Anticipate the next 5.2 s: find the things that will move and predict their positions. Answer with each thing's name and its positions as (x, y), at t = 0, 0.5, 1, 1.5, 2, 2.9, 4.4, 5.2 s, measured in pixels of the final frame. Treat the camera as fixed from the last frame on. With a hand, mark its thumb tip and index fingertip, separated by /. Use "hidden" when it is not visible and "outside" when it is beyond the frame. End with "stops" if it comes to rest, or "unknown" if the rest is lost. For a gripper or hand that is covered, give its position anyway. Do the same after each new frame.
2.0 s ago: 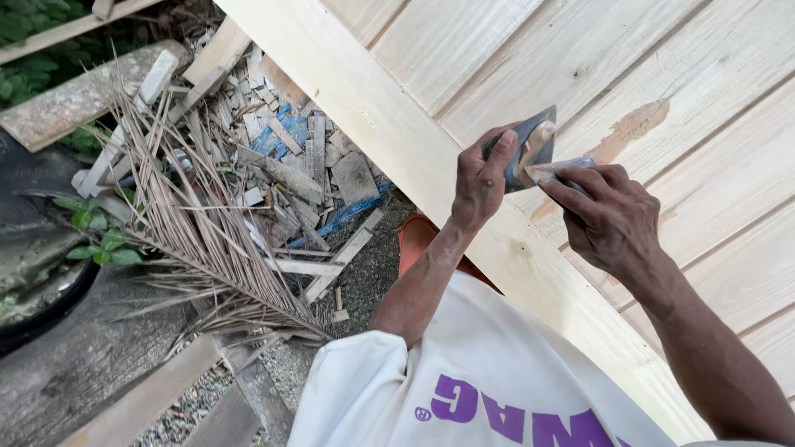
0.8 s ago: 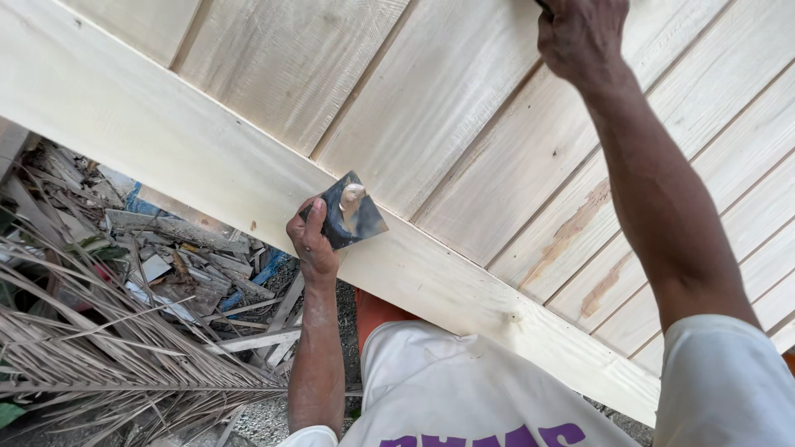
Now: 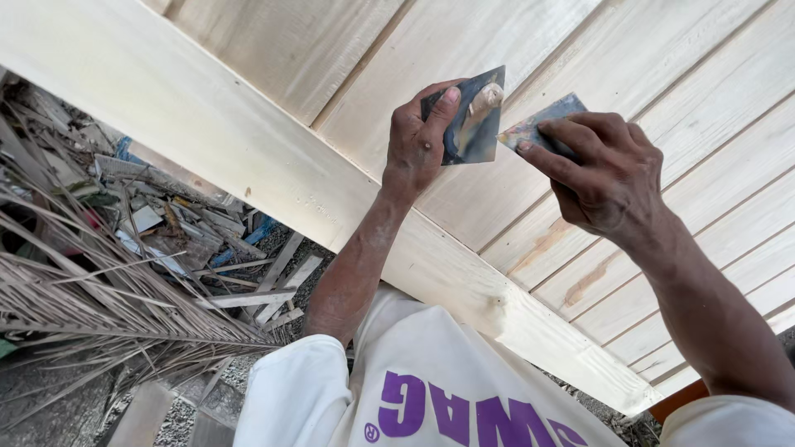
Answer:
dark metal scraper plate with putty blob: (467, 119) (522, 81) (357, 115) (351, 126) (353, 129) (353, 132) (667, 310) (752, 247)
flat metal putty scraper: (547, 129) (522, 120) outside outside outside (531, 31) (669, 317) (784, 279)
left hand: (453, 92)/(467, 93) (500, 70)/(518, 62) (313, 101)/(339, 92) (309, 114)/(332, 106) (309, 119)/(336, 116) (309, 122)/(334, 111) (680, 286)/(675, 282) (783, 225)/(761, 217)
right hand: (548, 157)/(524, 148) (530, 146)/(509, 124) outside (587, 14)/(570, 0) outside (544, 43)/(524, 22) (685, 317)/(671, 307) (760, 294)/(771, 289)

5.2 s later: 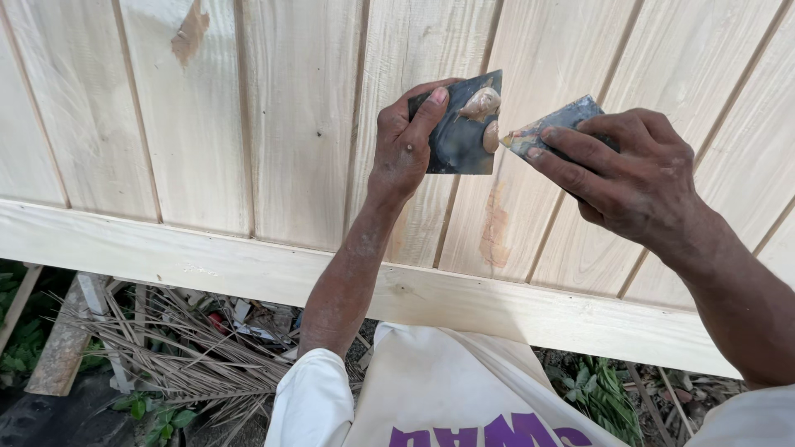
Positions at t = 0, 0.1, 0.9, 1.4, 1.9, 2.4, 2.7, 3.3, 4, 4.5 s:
dark metal scraper plate with putty blob: (465, 125) (467, 114) outside outside outside (416, 118) (456, 222) (494, 371) (641, 408) (712, 434)
flat metal putty scraper: (556, 130) (545, 115) outside outside (594, 33) (560, 125) (493, 271) (600, 432) outside outside
left hand: (441, 91)/(462, 86) (445, 77)/(466, 73) outside outside/(306, 6) outside/(305, 9) (394, 86)/(409, 77) (433, 220)/(450, 215) (488, 350)/(502, 343) (650, 397)/(642, 384) (737, 421)/(722, 414)
right hand: (557, 162)/(534, 154) (548, 146)/(523, 138) outside unknown

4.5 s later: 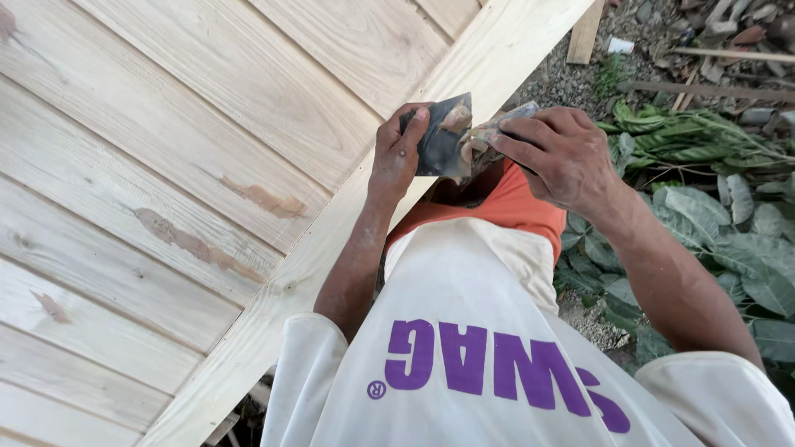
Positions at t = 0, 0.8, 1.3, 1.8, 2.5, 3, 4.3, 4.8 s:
dark metal scraper plate with putty blob: (442, 137) (448, 10) (435, 121) (435, 109) (454, 97) (477, 37) (438, 104) (443, 103)
flat metal putty scraper: (499, 134) outside outside outside outside outside outside outside
left hand: (421, 113)/(435, 115) (415, 13)/(423, 10) (418, 145)/(416, 130) (417, 132)/(424, 122) (429, 117)/(434, 106) (458, 64)/(454, 51) (428, 138)/(418, 128) (431, 138)/(421, 127)
right hand: (520, 154)/(499, 141) outside outside outside outside outside outside outside

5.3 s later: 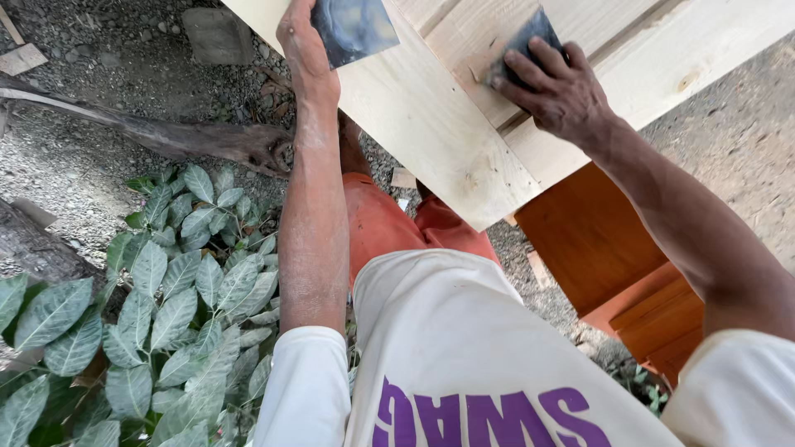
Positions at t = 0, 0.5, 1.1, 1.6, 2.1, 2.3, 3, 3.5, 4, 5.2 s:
dark metal scraper plate with putty blob: (354, 25) (360, 15) (368, 22) (373, 27) (371, 29) (367, 17) (357, 20) (479, 159) (504, 166) outside
flat metal putty scraper: (525, 51) (510, 19) (507, 33) (550, 53) (504, 38) (508, 38) (558, 56) (522, 176) (563, 204) outside
right hand: (529, 106)/(495, 88) (530, 60)/(481, 53) (517, 55)/(503, 58) (557, 97)/(523, 88) (502, 82)/(479, 71) (511, 93)/(474, 76) (558, 100)/(528, 87) (521, 193)/(529, 170) (565, 235)/(551, 212) outside/(781, 315)

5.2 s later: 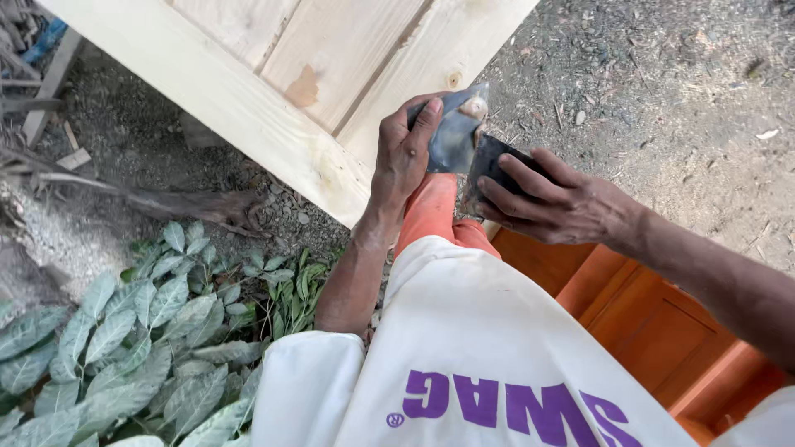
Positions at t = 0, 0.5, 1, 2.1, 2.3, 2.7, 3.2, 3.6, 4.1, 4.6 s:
dark metal scraper plate with putty blob: (455, 130) (420, 36) (419, 37) outside outside outside outside outside outside outside
flat metal putty scraper: (499, 178) (547, 10) outside outside outside outside outside outside outside outside
left hand: (435, 103)/(449, 102) (375, 16)/(393, 12) (381, 18)/(393, 27) outside outside outside outside outside outside outside
right hand: (521, 208)/(482, 205) (570, 34)/(516, 50) outside outside outside outside outside outside outside outside

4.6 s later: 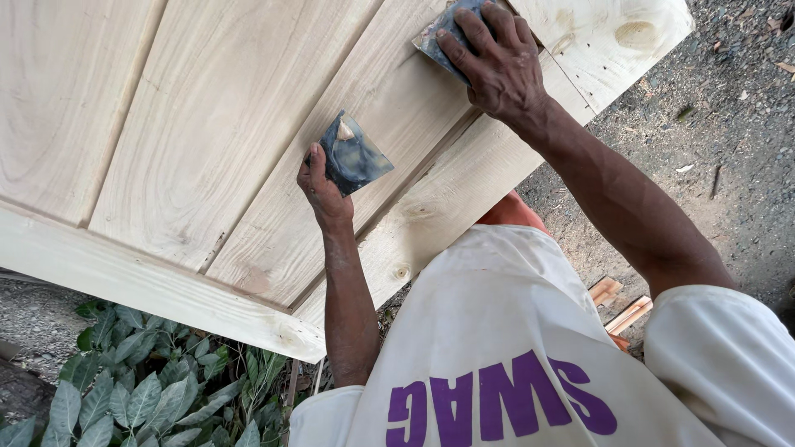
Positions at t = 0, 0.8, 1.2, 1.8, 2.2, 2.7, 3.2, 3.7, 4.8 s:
dark metal scraper plate with putty blob: (354, 155) (349, 156) (347, 158) (345, 160) (341, 167) (367, 214) (445, 208) (493, 261) (498, 231)
flat metal putty scraper: (452, 36) (464, 15) (437, 72) (451, 57) (443, 72) (417, 57) (478, 251) (568, 211) (598, 53)
left hand: (311, 144)/(334, 145) (308, 149)/(330, 150) (306, 154)/(328, 153) (303, 155)/(323, 151) (302, 167)/(323, 156) (335, 217)/(348, 204) (411, 213)/(427, 194) (459, 270)/(472, 247) (499, 266)/(485, 242)
right hand: (473, 66)/(444, 39) (483, 40)/(477, 5) (432, 102)/(415, 63) (444, 81)/(425, 62) (444, 86)/(422, 73) (427, 75)/(408, 55) (495, 266)/(486, 244) (579, 213)/(560, 223) (680, 39)/(630, 82)

